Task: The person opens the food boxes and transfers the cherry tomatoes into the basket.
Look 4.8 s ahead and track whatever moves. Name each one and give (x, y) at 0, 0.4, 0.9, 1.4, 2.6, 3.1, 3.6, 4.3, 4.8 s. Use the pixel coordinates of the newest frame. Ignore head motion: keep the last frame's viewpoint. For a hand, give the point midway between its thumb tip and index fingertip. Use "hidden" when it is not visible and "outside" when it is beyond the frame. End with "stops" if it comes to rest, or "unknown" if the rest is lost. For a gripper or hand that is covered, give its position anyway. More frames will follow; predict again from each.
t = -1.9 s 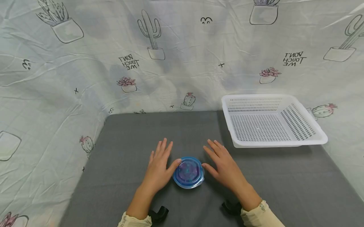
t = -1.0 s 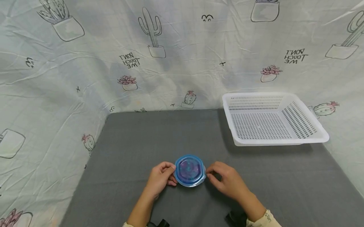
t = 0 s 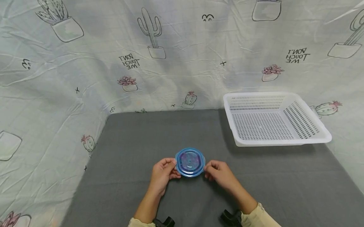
blue plastic lid: (190, 161) (189, 159) (189, 158) (189, 158) (189, 156) (189, 155) (189, 155) (190, 156) (193, 145)
right hand: (203, 172) (203, 168) (203, 166) (202, 166) (203, 162) (203, 162) (203, 161) (204, 161) (206, 150)

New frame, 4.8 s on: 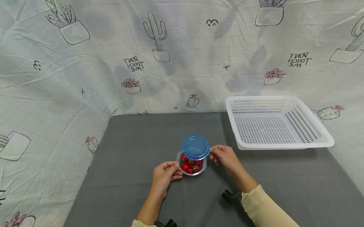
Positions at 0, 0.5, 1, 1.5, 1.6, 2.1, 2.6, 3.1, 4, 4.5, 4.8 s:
blue plastic lid: (196, 148) (196, 136) (191, 136) stops
right hand: (208, 152) (206, 141) (201, 141) (201, 143) (201, 143) (200, 143) (199, 145) (190, 159) (182, 170) stops

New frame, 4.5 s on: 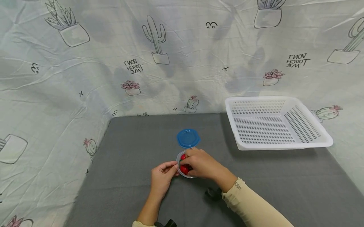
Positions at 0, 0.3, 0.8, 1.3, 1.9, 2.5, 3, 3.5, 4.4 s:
red cherry tomato: (184, 169) (184, 168) (186, 164) (193, 158) (215, 122) (240, 101) (243, 121) (240, 132) (241, 128)
right hand: (182, 172) (181, 171) (182, 166) (188, 160) (211, 123) (238, 103) (244, 125) (245, 133) (235, 113)

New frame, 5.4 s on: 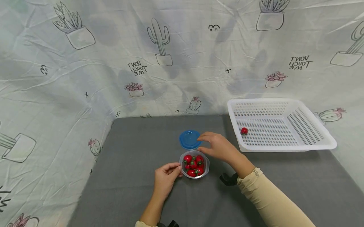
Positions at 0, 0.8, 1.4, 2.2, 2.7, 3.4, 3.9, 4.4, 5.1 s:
red cherry tomato: (188, 159) (188, 159) (188, 160) (187, 161) (186, 162) (187, 162) (193, 155) (218, 127) (242, 104)
right hand: (196, 146) (185, 161) (184, 162) (183, 163) (183, 164) (183, 164) (190, 157) (217, 129) (241, 105)

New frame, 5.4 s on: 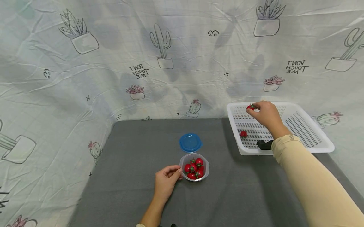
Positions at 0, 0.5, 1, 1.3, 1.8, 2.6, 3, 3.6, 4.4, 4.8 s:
red cherry tomato: (250, 108) (252, 129) (253, 133) (251, 135) (248, 133) stops
right hand: (249, 110) (253, 129) (253, 135) (252, 137) (255, 135) (221, 126) (203, 151) (197, 165) (192, 164) (193, 164)

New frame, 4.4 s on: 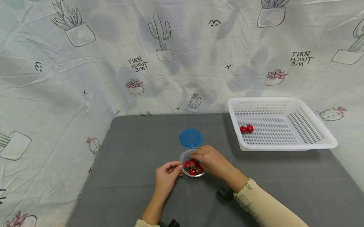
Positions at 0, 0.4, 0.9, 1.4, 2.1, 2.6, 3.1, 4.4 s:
red cherry tomato: hidden hidden (194, 159) (194, 160) (193, 160) (194, 158) (205, 140) (256, 124)
right hand: (192, 160) (193, 160) (193, 161) (192, 162) (191, 163) (192, 161) (206, 143) (260, 124)

